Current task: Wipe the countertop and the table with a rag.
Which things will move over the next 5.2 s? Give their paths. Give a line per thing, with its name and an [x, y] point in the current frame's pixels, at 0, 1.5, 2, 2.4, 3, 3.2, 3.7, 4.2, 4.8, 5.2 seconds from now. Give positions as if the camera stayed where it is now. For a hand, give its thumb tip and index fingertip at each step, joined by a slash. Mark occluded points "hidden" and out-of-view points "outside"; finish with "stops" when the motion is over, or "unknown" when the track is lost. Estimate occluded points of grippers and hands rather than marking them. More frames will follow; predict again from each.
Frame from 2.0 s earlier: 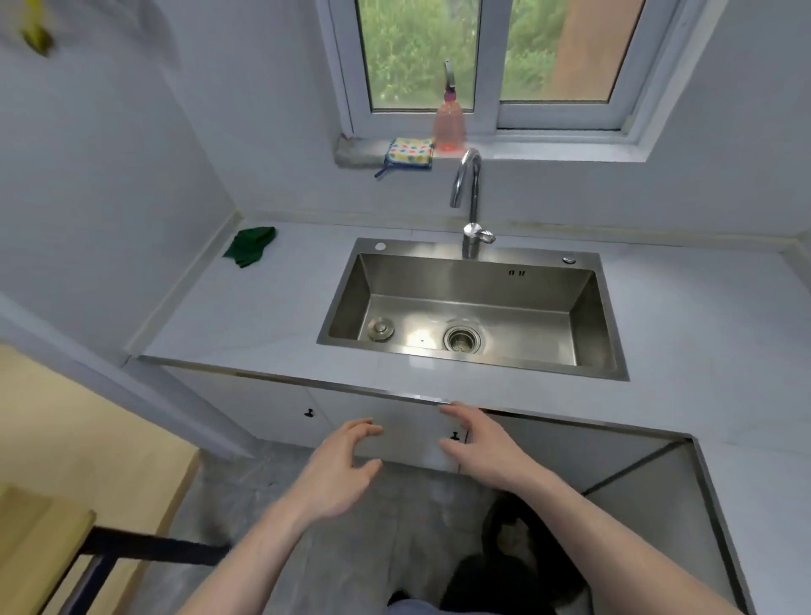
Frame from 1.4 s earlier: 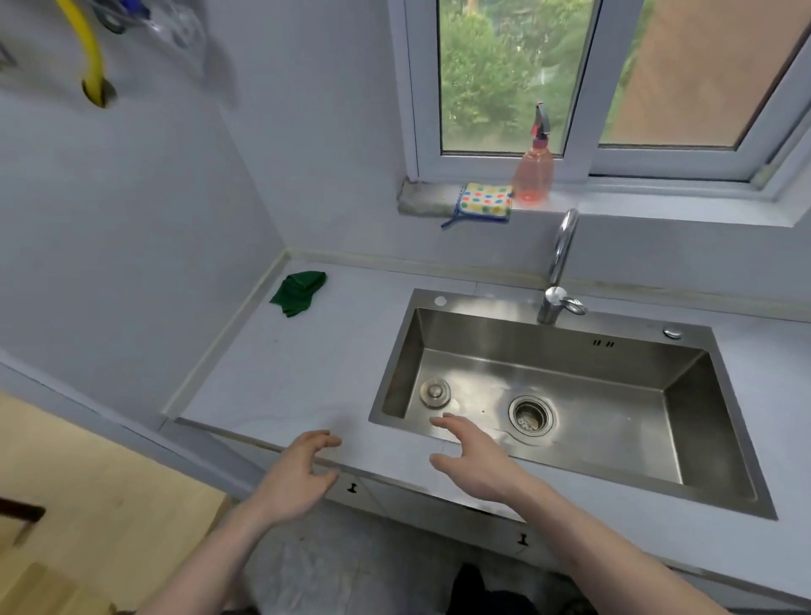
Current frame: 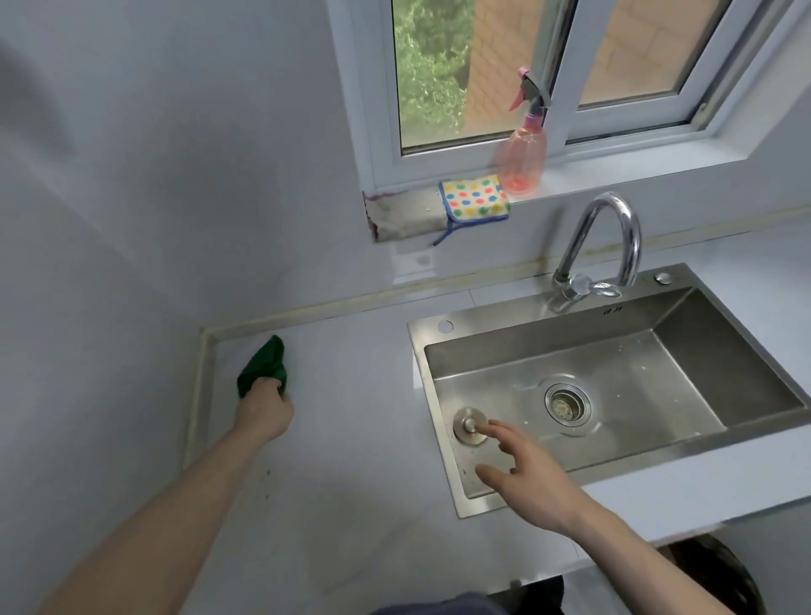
green cleaning rag: [262, 366] [418, 448] [428, 516] [428, 497] [427, 497] [403, 500] [407, 502] [410, 497] [390, 501] [407, 511]
left hand: [284, 395]/[273, 388] [386, 432]/[403, 417] [391, 569]/[398, 559] [382, 487]/[393, 456] [378, 514]/[391, 489] [359, 512]/[367, 488] [420, 518]/[387, 495] [406, 517]/[399, 518] [381, 513]/[360, 491] [401, 527]/[399, 511]
right hand: [479, 468]/[475, 425] [461, 447]/[451, 446] [467, 567]/[451, 569] [457, 492]/[472, 452] [461, 494]/[468, 469] [411, 494]/[420, 462] [446, 519]/[429, 489] [445, 511]/[436, 473] [428, 541]/[398, 497] [433, 526]/[444, 486]

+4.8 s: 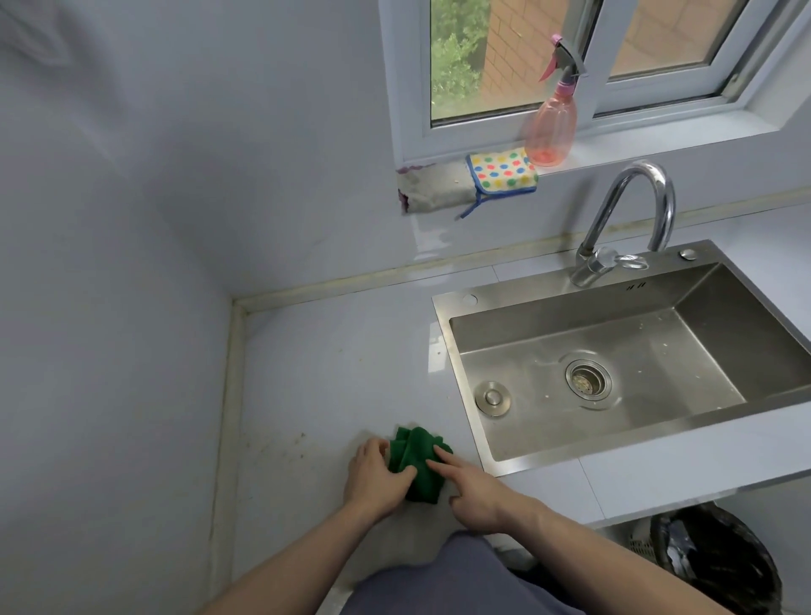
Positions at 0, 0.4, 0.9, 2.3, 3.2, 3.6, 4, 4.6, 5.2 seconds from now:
green cleaning rag: [419, 462] [436, 470] [575, 497] outside outside outside outside outside outside
black-lined trash can: [715, 560] [715, 560] [715, 560] [715, 560] [721, 564] [753, 595] outside outside outside
left hand: [413, 469]/[391, 451] [433, 482]/[430, 468] [561, 495]/[557, 476] outside/[809, 590] [708, 595]/[696, 597] outside outside outside outside
right hand: [460, 494]/[429, 456] [464, 481]/[473, 446] [601, 488]/[583, 476] outside outside outside outside outside outside

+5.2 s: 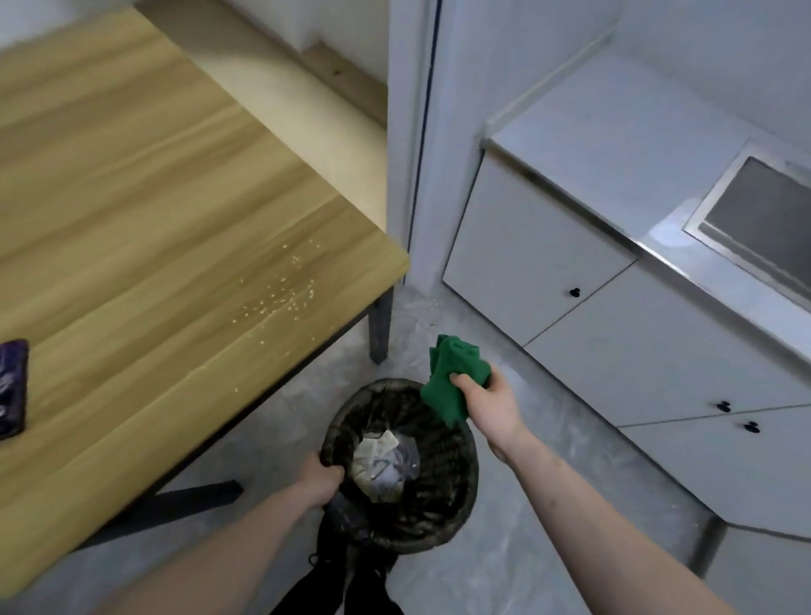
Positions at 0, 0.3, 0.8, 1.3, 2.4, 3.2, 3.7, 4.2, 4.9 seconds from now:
green cleaning rag: [454, 377] [392, 316] [314, 286] [301, 340] [272, 378] [186, 369] [302, 425] [242, 318] [338, 389]
black-lined trash can: [399, 464] [374, 455] [353, 436] [335, 439] [306, 453] [301, 468] [308, 448] [319, 441] [318, 438]
left hand: [340, 477]/[333, 464] [316, 463]/[315, 456] [300, 452]/[295, 446] [281, 463]/[275, 457] [254, 472]/[249, 458] [248, 487]/[247, 469] [253, 478]/[248, 458] [264, 466]/[262, 448] [262, 464]/[262, 445]
right hand: [454, 373]/[460, 362] [389, 318]/[390, 306] [316, 312]/[309, 281] [331, 364]/[294, 340] [307, 406]/[265, 384] [216, 389]/[174, 373] [334, 435]/[296, 417] [256, 339]/[233, 308] [358, 400]/[337, 372]

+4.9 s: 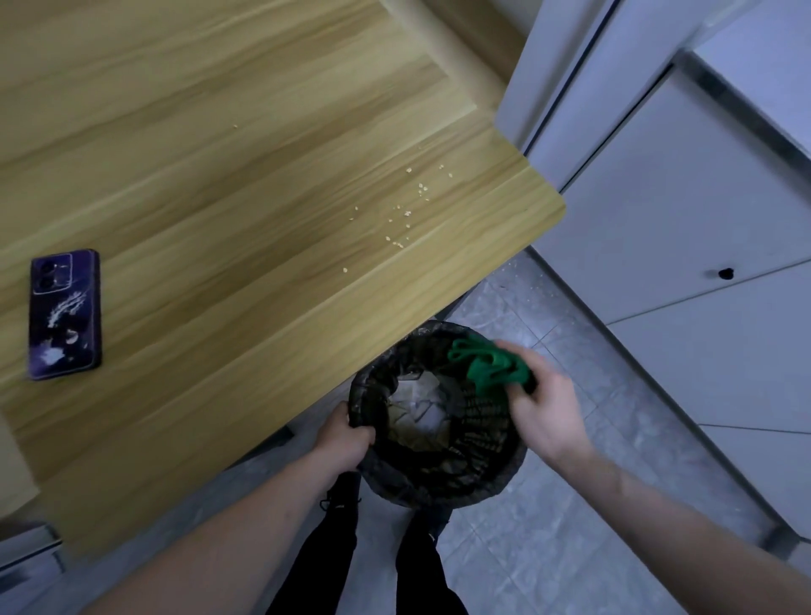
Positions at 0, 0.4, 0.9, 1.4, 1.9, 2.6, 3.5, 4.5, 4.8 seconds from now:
green cleaning rag: [490, 365] [425, 184] [348, 222] [413, 358] [472, 237] [407, 191] [431, 327] [410, 415] [552, 454]
black-lined trash can: [437, 415] [436, 410] [425, 411] [431, 408] [444, 405] [432, 398] [426, 417] [420, 435] [475, 476]
left hand: [373, 436]/[366, 411] [366, 427]/[364, 409] [358, 430]/[349, 404] [366, 424]/[357, 395] [376, 426]/[370, 399] [371, 418]/[352, 384] [358, 424]/[349, 391] [346, 443]/[339, 410] [386, 470]/[392, 446]
right hand: [515, 382]/[493, 343] [442, 200]/[436, 159] [352, 253]/[337, 219] [464, 383]/[406, 365] [504, 254]/[480, 211] [421, 224]/[398, 189] [469, 358]/[439, 310] [442, 434]/[415, 395] [581, 494]/[562, 437]

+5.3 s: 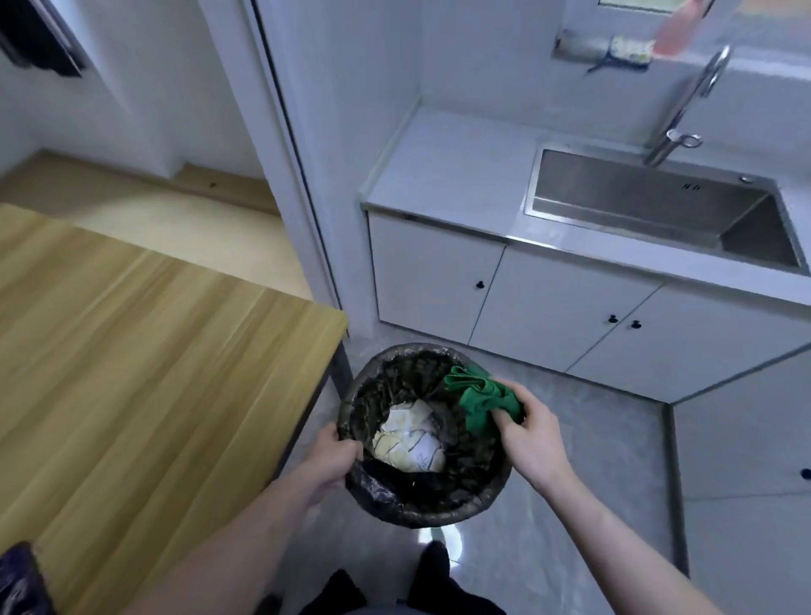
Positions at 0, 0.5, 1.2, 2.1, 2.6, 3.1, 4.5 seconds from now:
green cleaning rag: [483, 396] [527, 282] [541, 211] [509, 172] [484, 199] [512, 171] [434, 141]
black-lined trash can: [424, 435] [458, 342] [449, 274] [439, 275] [435, 254] [427, 254] [419, 256]
left hand: [357, 455]/[359, 436] [392, 353]/[395, 342] [395, 273]/[400, 266] [399, 284]/[391, 290] [393, 262]/[393, 266] [388, 262]/[388, 263] [388, 269]/[387, 273]
right hand: [501, 415]/[485, 381] [541, 294]/[532, 269] [551, 214]/[545, 201] [519, 176]/[512, 171] [488, 211]/[480, 201] [521, 176]/[520, 173] [436, 142]/[439, 138]

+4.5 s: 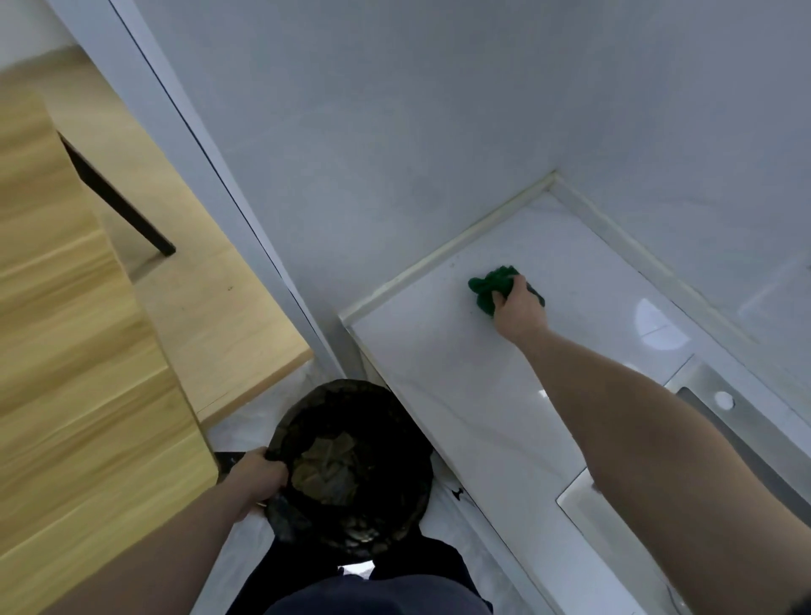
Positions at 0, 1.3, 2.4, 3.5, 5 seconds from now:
green cleaning rag: [499, 288] [468, 309] [399, 339] [413, 423] [398, 428]
black-lined trash can: [348, 467] [337, 453] [334, 445] [336, 457] [351, 476]
left hand: [277, 478]/[283, 473] [271, 443]/[280, 438] [268, 422]/[278, 417] [271, 445]/[280, 442] [284, 473]/[294, 463]
right hand: [498, 294]/[512, 283] [480, 321]/[479, 299] [402, 363]/[389, 339] [416, 453]/[409, 418] [414, 436]/[407, 414]

